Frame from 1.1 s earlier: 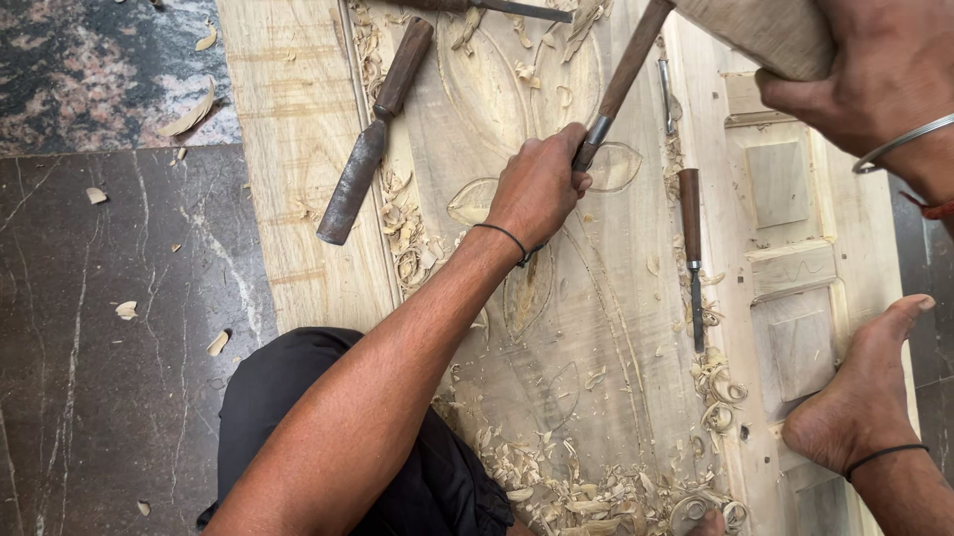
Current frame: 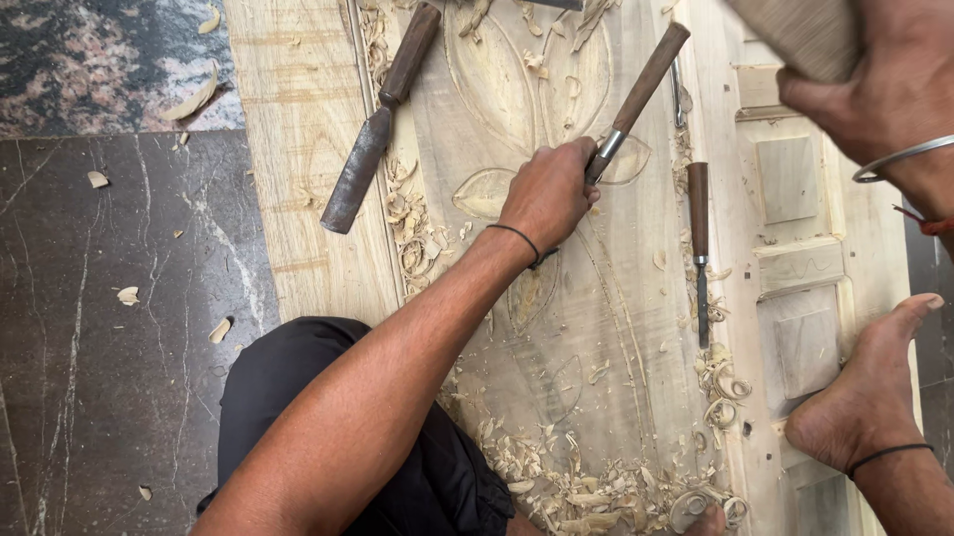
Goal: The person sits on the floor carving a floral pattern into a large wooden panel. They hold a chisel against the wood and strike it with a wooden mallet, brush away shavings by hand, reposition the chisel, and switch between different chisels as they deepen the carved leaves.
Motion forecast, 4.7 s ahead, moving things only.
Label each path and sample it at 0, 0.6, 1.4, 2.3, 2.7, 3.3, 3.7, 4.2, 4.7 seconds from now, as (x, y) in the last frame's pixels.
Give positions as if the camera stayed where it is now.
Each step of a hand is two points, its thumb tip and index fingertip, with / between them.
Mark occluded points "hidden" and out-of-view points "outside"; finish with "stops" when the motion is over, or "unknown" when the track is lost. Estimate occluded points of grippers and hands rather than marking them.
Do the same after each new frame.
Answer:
wooden block mallet: (805, 33) (744, 75) (657, 326) (654, 317) (650, 299) (646, 293) (646, 292) (648, 308) (640, 301)
gouge with shiny steel blade and wooden handle: (608, 149) (598, 180) (515, 99) (496, 109) stops
left hand: (595, 189)/(585, 178) (576, 229)/(575, 215) (499, 132)/(500, 98) (566, 168)/(560, 159) (517, 322)/(516, 311) (506, 372)/(510, 350) (498, 295)/(508, 271) (398, 20)/(401, 1) outside
right hand: (780, 77)/(824, 10) (741, 157)/(781, 56) (625, 321)/(680, 298) (622, 309)/(678, 285) (619, 295)/(673, 271) (603, 285)/(653, 260) (606, 286)/(660, 261) (606, 304)/(661, 278) (604, 317)/(661, 288)

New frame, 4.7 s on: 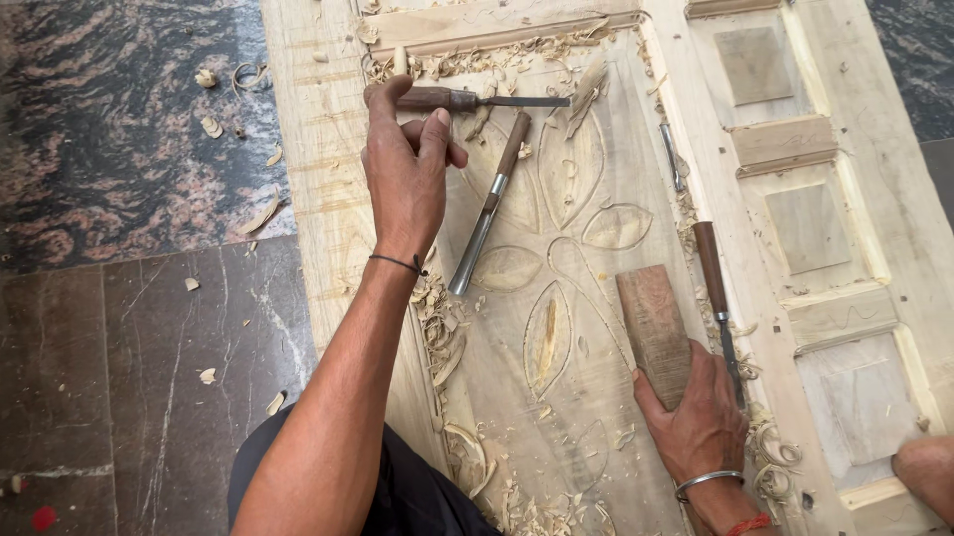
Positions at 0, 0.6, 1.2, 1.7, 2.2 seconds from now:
wooden block mallet: (665, 362) (675, 399) (675, 399) (662, 376) (672, 379)
narrow chisel with dark blade and brown handle: (720, 313) (726, 316) (642, 231) (566, 181) (606, 215)
left hand: (436, 119)/(409, 84) (468, 132)/(469, 119) (611, 220)/(613, 203) (586, 154)/(596, 139) (628, 203)/(641, 194)
right hand: (637, 378)/(695, 345) (726, 332)/(717, 334) (637, 246)/(654, 220) (622, 385)/(684, 318) (641, 393)/(694, 355)

